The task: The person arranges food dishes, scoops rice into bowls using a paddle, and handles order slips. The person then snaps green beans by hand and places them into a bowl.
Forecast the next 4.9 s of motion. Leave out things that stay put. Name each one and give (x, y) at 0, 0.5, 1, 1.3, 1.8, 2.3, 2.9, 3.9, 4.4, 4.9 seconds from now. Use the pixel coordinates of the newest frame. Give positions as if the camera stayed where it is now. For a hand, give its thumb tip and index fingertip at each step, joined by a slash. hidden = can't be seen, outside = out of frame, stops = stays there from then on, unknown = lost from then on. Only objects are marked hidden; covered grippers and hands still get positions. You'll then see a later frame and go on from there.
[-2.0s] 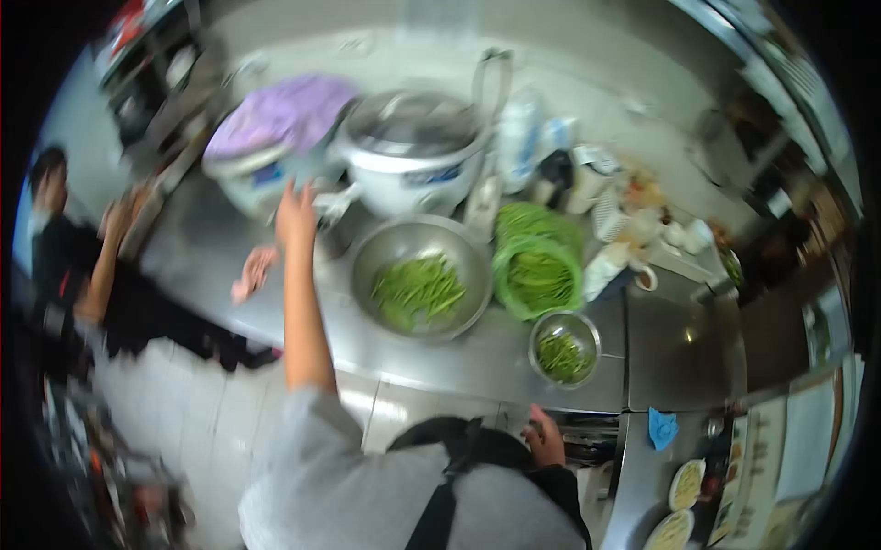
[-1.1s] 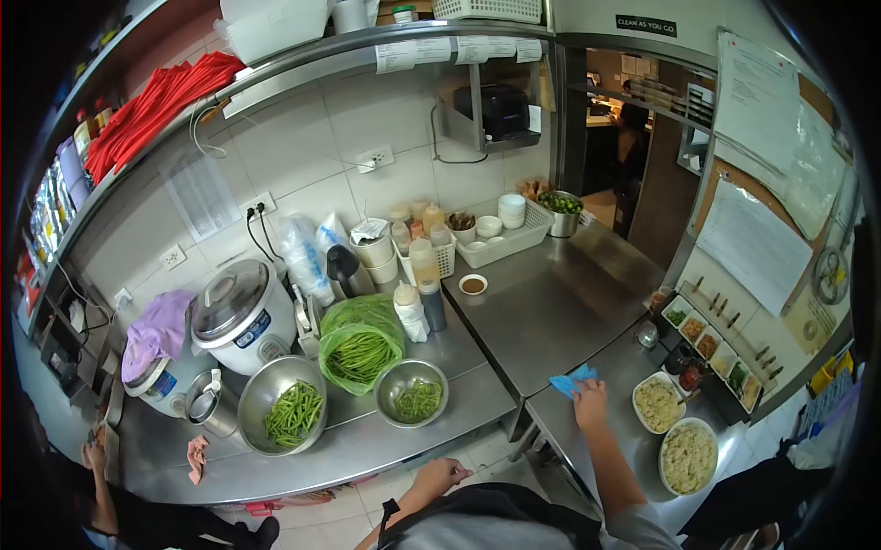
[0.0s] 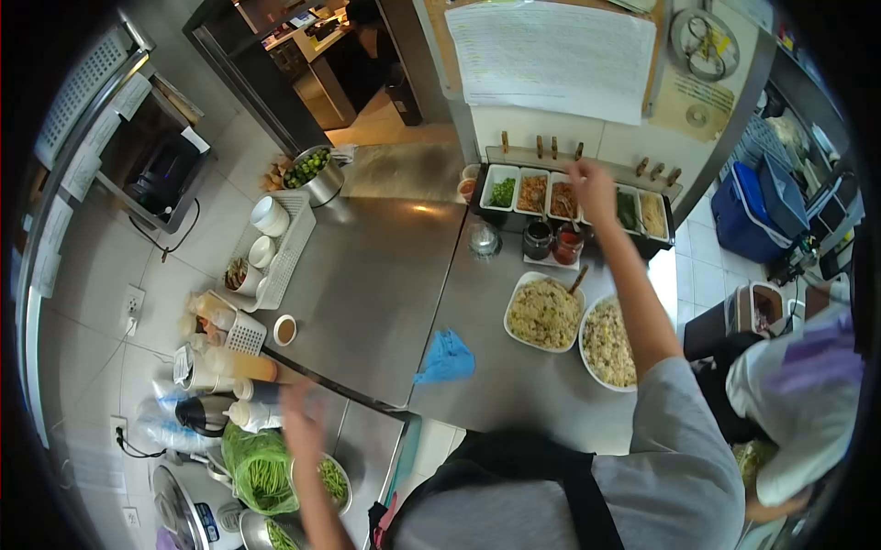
wooden-handled serving spoon: (578, 154) (588, 145) (644, 262) (654, 291) (658, 297) (656, 286) hidden hidden hidden (654, 297)
left hand: (319, 403)/(311, 384) (132, 167)/(112, 143) (118, 161)/(89, 149) (136, 155)/(100, 150) (474, 429)/(479, 414) (472, 448)/(474, 434) (362, 514)/(354, 501) (259, 490)/(256, 486) (252, 494)/(245, 483) (260, 520)/(259, 514)
right hand: (564, 168)/(569, 169) (597, 140)/(596, 138) (656, 234)/(652, 234) (665, 262)/(669, 254) (669, 283)/(664, 280) (650, 281)/(658, 267) (434, 362)/(427, 346) (276, 484)/(260, 472) (261, 487)/(263, 485) (282, 511)/(293, 506)

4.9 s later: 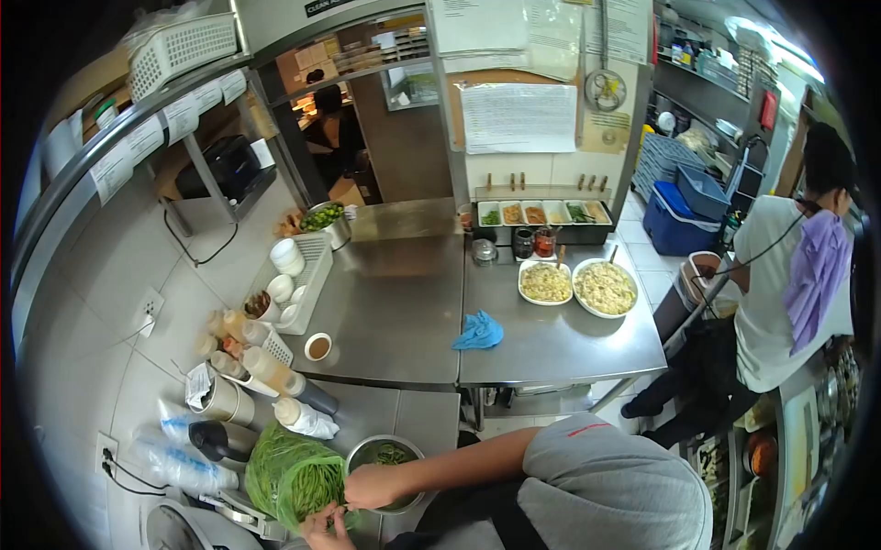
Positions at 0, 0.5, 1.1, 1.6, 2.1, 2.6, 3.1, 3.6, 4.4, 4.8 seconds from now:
green bean: (339, 510) (352, 503) (357, 513) (364, 518) (367, 519) (433, 492) (588, 422) (597, 434) (469, 453) (381, 475)
left hand: (337, 510)/(333, 506) (351, 511)/(350, 507) (364, 514)/(329, 500) (369, 525)/(362, 518) (375, 525)/(364, 513) (436, 499)/(429, 489) (595, 426)/(594, 419) (595, 440)/(593, 437) (472, 459)/(468, 457) (384, 481)/(376, 472)
right hand: (354, 508)/(366, 500) (358, 495)/(366, 509) (375, 517)/(384, 525) (368, 515)/(381, 516) (370, 515)/(379, 512) (445, 494)/(456, 492) (587, 426)/(590, 436) (607, 432)/(606, 438) (471, 443)/(476, 458) (394, 459)/(401, 472)

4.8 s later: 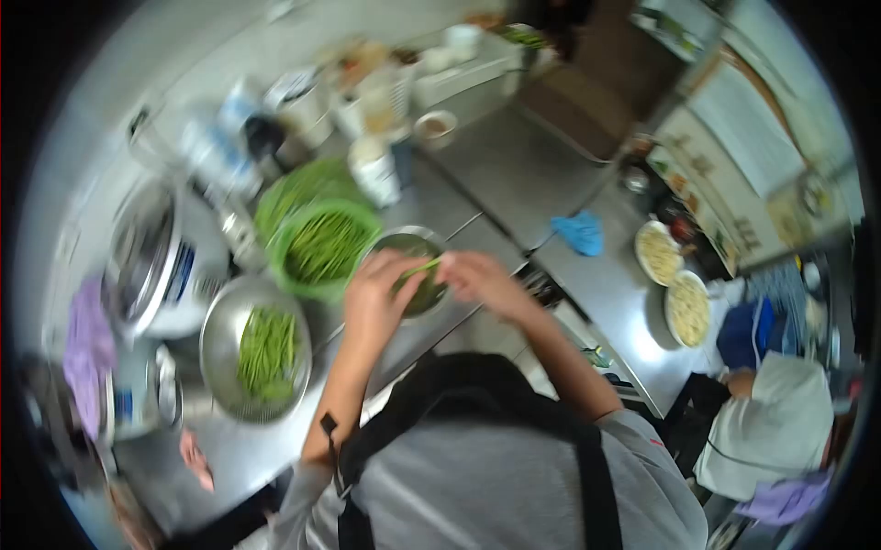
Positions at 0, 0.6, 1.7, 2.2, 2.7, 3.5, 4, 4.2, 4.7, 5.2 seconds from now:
green bean: (420, 268) (372, 274) hidden hidden hidden hidden hidden hidden hidden hidden
green bean: hidden hidden hidden hidden hidden (355, 250) (394, 271) (397, 268) (368, 275) (374, 276)
left hand: (417, 276)/(419, 261) (359, 282)/(358, 272) (255, 292)/(253, 281) (248, 350)/(228, 341) (328, 271)/(326, 259) (340, 257)/(349, 239) (384, 289)/(385, 281) (392, 267)/(392, 258) (370, 276)/(358, 259) (369, 291)/(372, 276)
right hand: (446, 263)/(438, 282) (388, 274)/(387, 270) (414, 250)/(407, 243) (415, 260)/(408, 250) (402, 267)/(405, 261) (369, 255)/(371, 251) (405, 265)/(409, 268) (422, 278)/(420, 284) (384, 297)/(383, 309) (387, 271)/(381, 285)

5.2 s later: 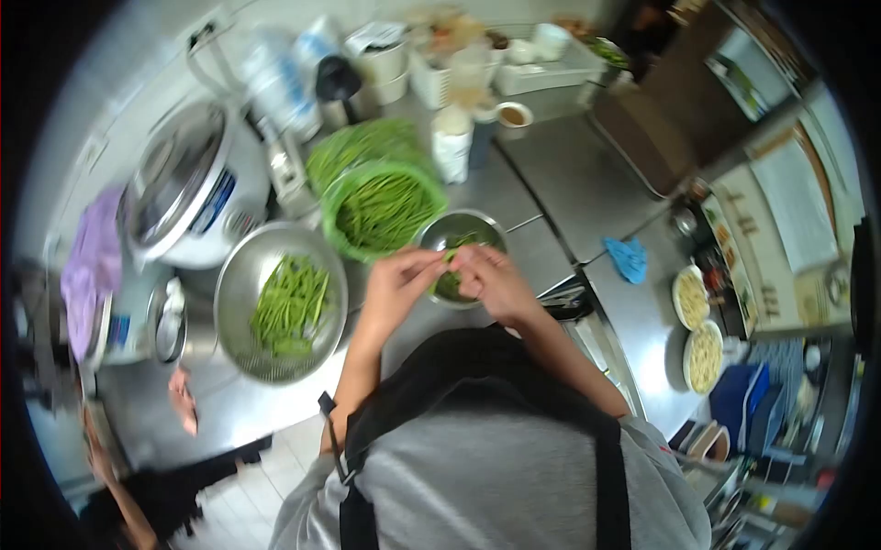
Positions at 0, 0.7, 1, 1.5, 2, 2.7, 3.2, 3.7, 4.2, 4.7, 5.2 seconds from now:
green bean: (449, 256) (281, 283) hidden hidden hidden hidden hidden hidden hidden hidden hidden
green bean: hidden hidden hidden (420, 216) (433, 252) (430, 250) (365, 266) hidden hidden hidden hidden
left hand: (441, 270)/(447, 255) (300, 268)/(287, 255) (363, 221)/(351, 217) (400, 218)/(407, 201) (418, 259)/(424, 241) (436, 255)/(436, 240) (381, 263)/(381, 258) (381, 228)/(381, 216) (395, 211)/(377, 207) (448, 215)/(444, 198) (455, 230)/(451, 212)
right hand: (465, 254)/(454, 267) (468, 231)/(461, 235) (456, 239)/(463, 239) (449, 218)/(441, 244) (448, 256)/(450, 272) (453, 253)/(448, 274) (465, 231)/(454, 241) (463, 243)/(468, 248) (474, 266)/(469, 263) (470, 261)/(458, 244) (487, 273)/(470, 279)

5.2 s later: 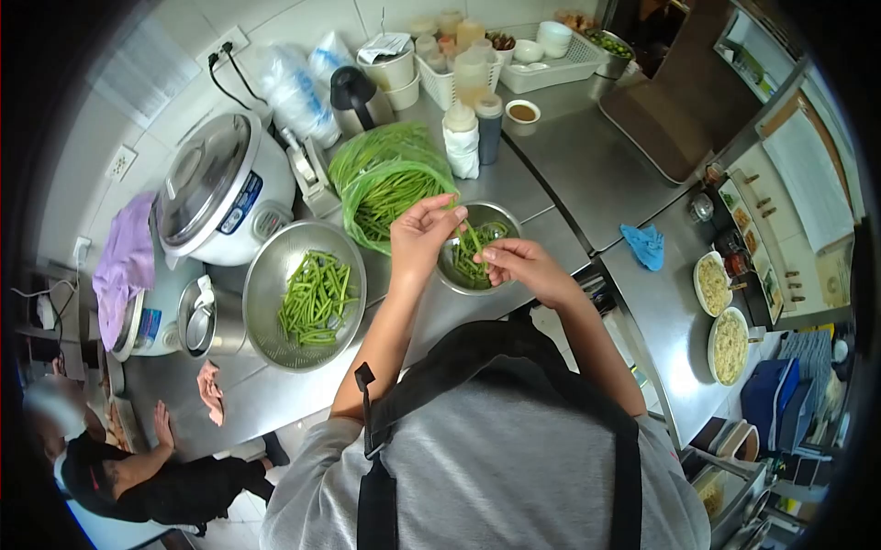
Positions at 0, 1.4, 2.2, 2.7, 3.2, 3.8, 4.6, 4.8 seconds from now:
green bean: (471, 234) (476, 232) (459, 222) (456, 228) (453, 245) (449, 231) hidden hidden
left hand: (457, 212)/(454, 197) (470, 242)/(463, 202) (458, 229)/(445, 201) (455, 225)/(438, 203) (438, 224)/(416, 203) (443, 241)/(423, 186) (386, 268)/(370, 222) (317, 274)/(309, 241)
right hand: (489, 251)/(475, 260) (491, 225)/(488, 224) (498, 216)/(486, 210) (477, 234)/(466, 239) (468, 241)/(456, 255) (472, 227)/(468, 229) (468, 216)/(466, 225) (477, 227)/(470, 225)

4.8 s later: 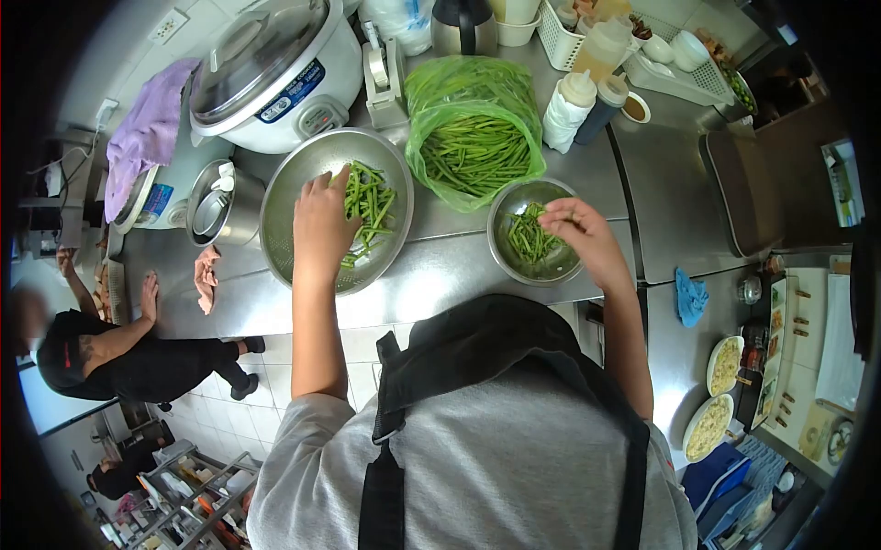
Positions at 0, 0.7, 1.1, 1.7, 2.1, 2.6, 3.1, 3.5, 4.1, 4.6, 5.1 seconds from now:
green bean: hidden hidden hidden (506, 231) (520, 236) (512, 226) (530, 221) hidden hidden hidden hidden
green bean: hidden hidden hidden hidden hidden hidden hidden hidden hidden (504, 150) (565, 207)
left hand: (359, 203)/(361, 163) (483, 176)/(485, 171) (475, 182)/(480, 176) (493, 231)/(503, 221) (506, 250)/(513, 238) (510, 229)/(521, 223) (521, 225)/(523, 221) (500, 183)/(503, 176) (354, 203)/(339, 186) (470, 170)/(466, 146) (539, 225)/(541, 209)
right hand: (557, 220)/(550, 214) (558, 212)/(555, 208) (551, 221)/(545, 214) (510, 239)/(516, 252) (538, 219)/(527, 246) (540, 230)/(518, 242) (551, 218)/(533, 222) (561, 205)/(543, 201) (439, 158)/(445, 155) (525, 128)/(518, 129) (594, 194)/(587, 185)

